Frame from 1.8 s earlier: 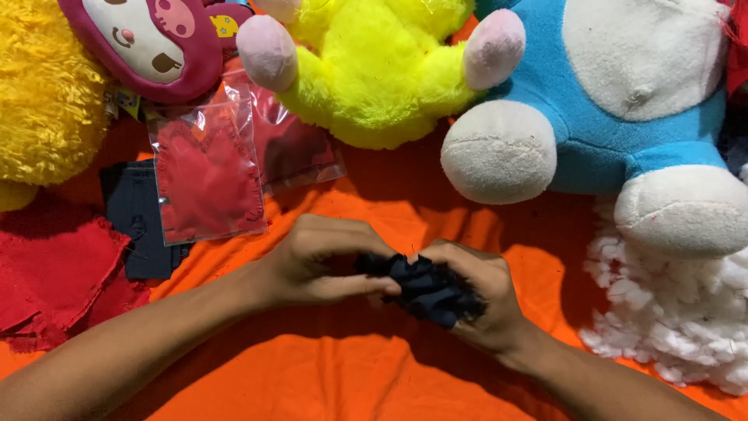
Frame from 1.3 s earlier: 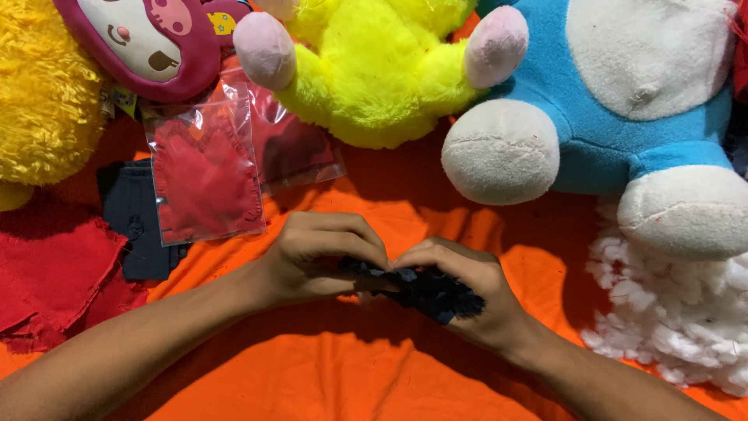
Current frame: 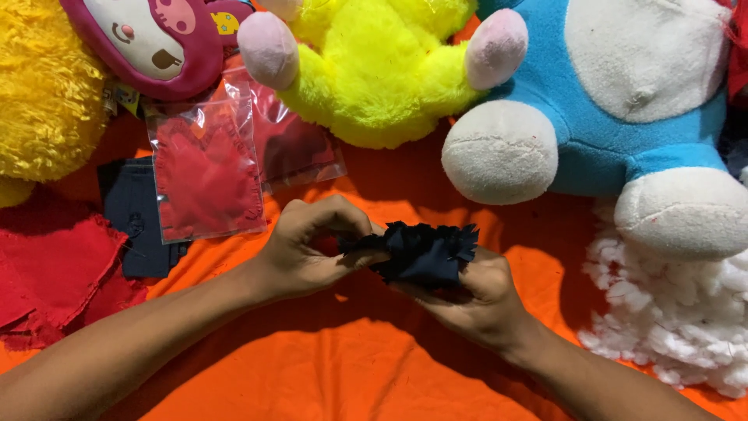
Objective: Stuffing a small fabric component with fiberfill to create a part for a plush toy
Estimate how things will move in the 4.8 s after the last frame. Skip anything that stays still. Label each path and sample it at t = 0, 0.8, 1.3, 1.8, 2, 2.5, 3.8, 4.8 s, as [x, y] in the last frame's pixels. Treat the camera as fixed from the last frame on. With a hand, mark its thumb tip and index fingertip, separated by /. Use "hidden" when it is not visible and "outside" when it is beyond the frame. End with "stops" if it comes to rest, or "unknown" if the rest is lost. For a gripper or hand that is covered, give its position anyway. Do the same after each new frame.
navy fabric pouch: [418, 254] [419, 259] [416, 248] [418, 259] [416, 244] [413, 241] [369, 232] [383, 273]
small white fiberfill tuft: hidden hidden hidden hidden hidden hidden [414, 264] [424, 291]
left hand: [384, 257]/[364, 239] [384, 261]/[368, 242] [380, 245]/[359, 234] [381, 246]/[362, 237] [376, 239]/[355, 227] [373, 233]/[352, 226] [376, 255]/[351, 195] [377, 305]/[391, 238]
right hand: [399, 289]/[425, 291] [398, 296]/[414, 284] [403, 288]/[426, 263] [399, 294]/[396, 281] [399, 288]/[416, 268] [401, 281]/[417, 266] [424, 276]/[428, 262] [417, 294]/[440, 300]

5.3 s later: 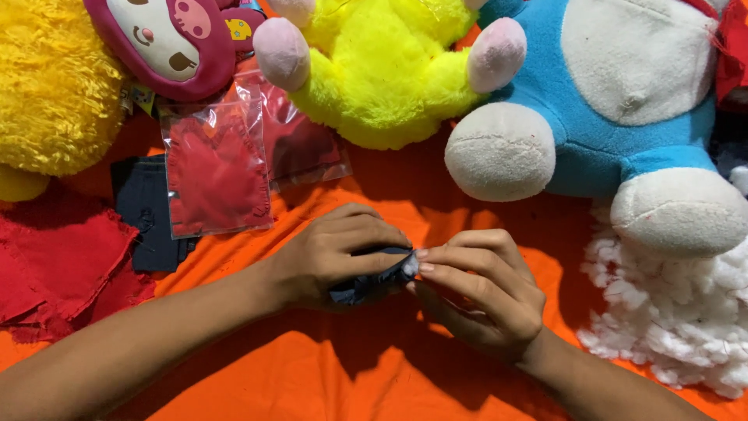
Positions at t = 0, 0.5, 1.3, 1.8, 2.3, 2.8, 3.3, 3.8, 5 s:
navy fabric pouch: [374, 276] [379, 269] [373, 274] [380, 280] [374, 280] [375, 283] [382, 271] [393, 254] [414, 275]
small white fiberfill tuft: [410, 265] [417, 269] [406, 267] [433, 271] hidden hidden hidden hidden hidden
left hand: [391, 276]/[406, 259] [385, 278]/[413, 252] [387, 274]/[398, 264] [382, 276]/[415, 258] [390, 279]/[403, 261] [392, 277]/[407, 263] [393, 279]/[405, 258] [390, 275]/[389, 243] [383, 270]/[400, 260]
right hand: [415, 284]/[421, 265] [425, 279]/[426, 266] [413, 286]/[414, 276] [452, 270]/[452, 263] [418, 274]/[408, 260] [408, 295]/[415, 262] [422, 284]/[410, 259] [430, 284]/[451, 268] [415, 282]/[423, 286]

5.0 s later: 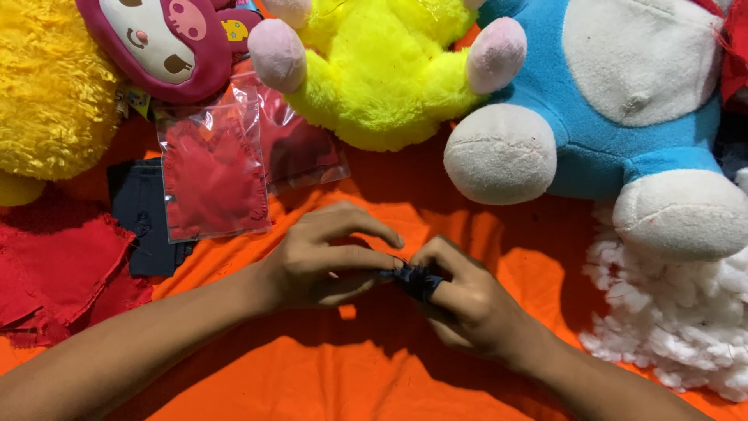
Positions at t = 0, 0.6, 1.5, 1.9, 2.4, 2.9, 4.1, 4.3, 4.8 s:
navy fabric pouch: [411, 280] [412, 284] [411, 301] [417, 305] [418, 310] [411, 302] [407, 294] [405, 287] [407, 288]
left hand: [380, 276]/[397, 265] [379, 272]/[391, 258] [389, 294]/[406, 290] [387, 291]/[403, 288] [384, 302]/[403, 292] [386, 283]/[391, 274] [372, 282]/[394, 270] [371, 278]/[388, 263] [378, 279]/[394, 265]
right hand: [413, 287]/[421, 291] [405, 290]/[422, 287] [387, 310]/[393, 274] [392, 311]/[406, 279] [390, 310]/[401, 290] [387, 307]/[434, 305] [394, 290]/[415, 294] [398, 285]/[435, 305] [398, 290]/[422, 300]

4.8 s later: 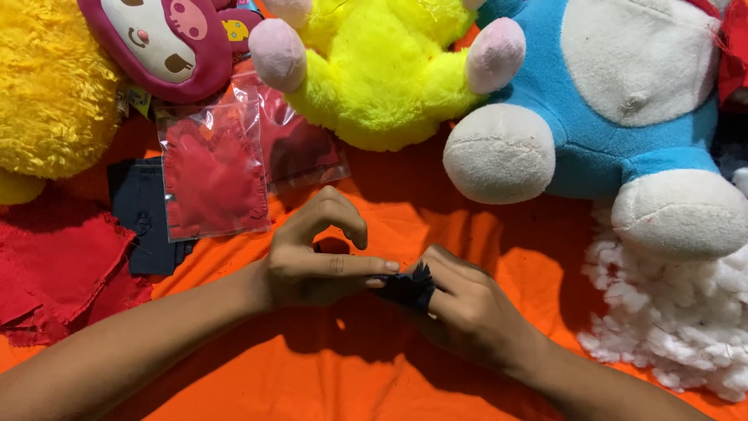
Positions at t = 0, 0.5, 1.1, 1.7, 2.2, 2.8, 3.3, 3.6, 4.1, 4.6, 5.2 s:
navy fabric pouch: [408, 288] [413, 290] [410, 268] [411, 273] [409, 288] [407, 288] [410, 293] [400, 279] [380, 280] [382, 274] [394, 277]
left hand: [379, 278]/[395, 264] [381, 275]/[398, 270] [391, 288]/[394, 237] [373, 276]/[382, 265] [384, 294]/[399, 269] [389, 296]/[409, 264] [379, 292]/[417, 265] [378, 297]/[402, 263] [381, 297]/[407, 242] [392, 295]/[408, 233] [402, 286]/[414, 237]
right hand: [399, 290]/[422, 300] [393, 296]/[409, 289] [411, 278]/[421, 268] [394, 295]/[429, 292] [390, 297]/[422, 296] [395, 298]/[418, 304] [395, 295]/[409, 291] [409, 286]/[445, 305] [418, 277]/[415, 282] [448, 293]/[422, 272] [610, 301]/[599, 293]

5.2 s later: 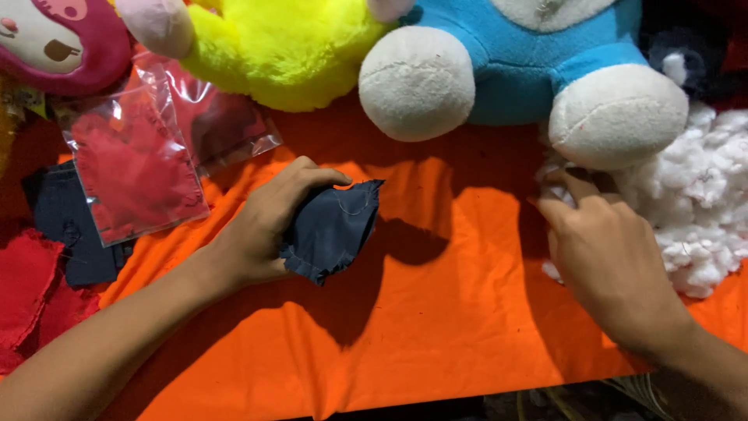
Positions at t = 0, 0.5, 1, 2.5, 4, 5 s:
navy fabric pouch: [331, 229] [303, 243] [294, 210] [323, 244] stops
white fiberfill clump: [554, 187] [367, 189] [315, 168] stops
small white fiberfill tuft: hidden hidden hidden [370, 251] hidden [358, 234]
left hand: [341, 238]/[344, 184] [334, 232]/[312, 205] [307, 179]/[294, 168] [317, 255]/[340, 191] [331, 255]/[342, 194] [330, 261]/[341, 192]
right hand: [560, 217]/[550, 212] [388, 225]/[378, 200] [373, 173]/[358, 148] [388, 252]/[387, 242] [369, 246]/[359, 231] [374, 262]/[387, 236]

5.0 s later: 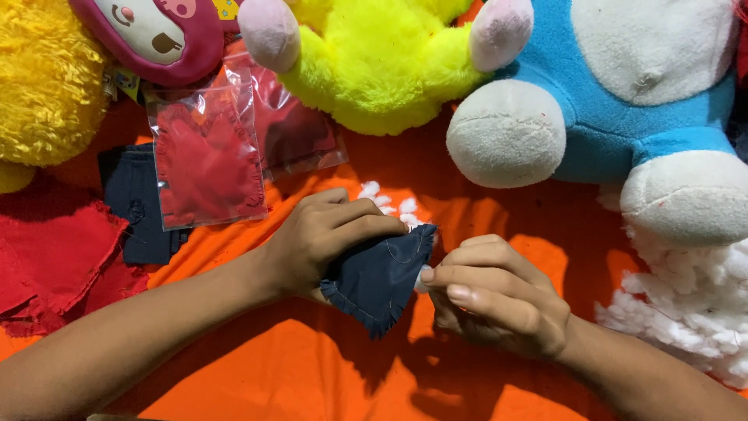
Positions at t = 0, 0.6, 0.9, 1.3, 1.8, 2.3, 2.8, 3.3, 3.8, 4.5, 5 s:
navy fabric pouch: [379, 278] [376, 282] [387, 269] [393, 223] [394, 203] [397, 226] [388, 215] [401, 234] [418, 271] [408, 244] [396, 282]
left hand: [382, 294]/[402, 226] [375, 300]/[402, 229] [357, 288]/[387, 226] [385, 239]/[365, 270] [388, 250]/[387, 236] [372, 264]/[375, 266] [364, 255]/[369, 258] [381, 284]/[390, 293] [384, 277]/[406, 256] [388, 256]/[382, 233] [388, 288]/[410, 290]
right hand: [430, 307]/[457, 290] [425, 305]/[412, 286] [428, 284]/[422, 268] [437, 260]/[438, 244] [414, 270]/[409, 245] [422, 255]/[437, 240] [418, 258]/[427, 250] [431, 248]/[427, 239] [413, 265]/[422, 264] [417, 253]/[421, 260] [400, 268]/[394, 266]

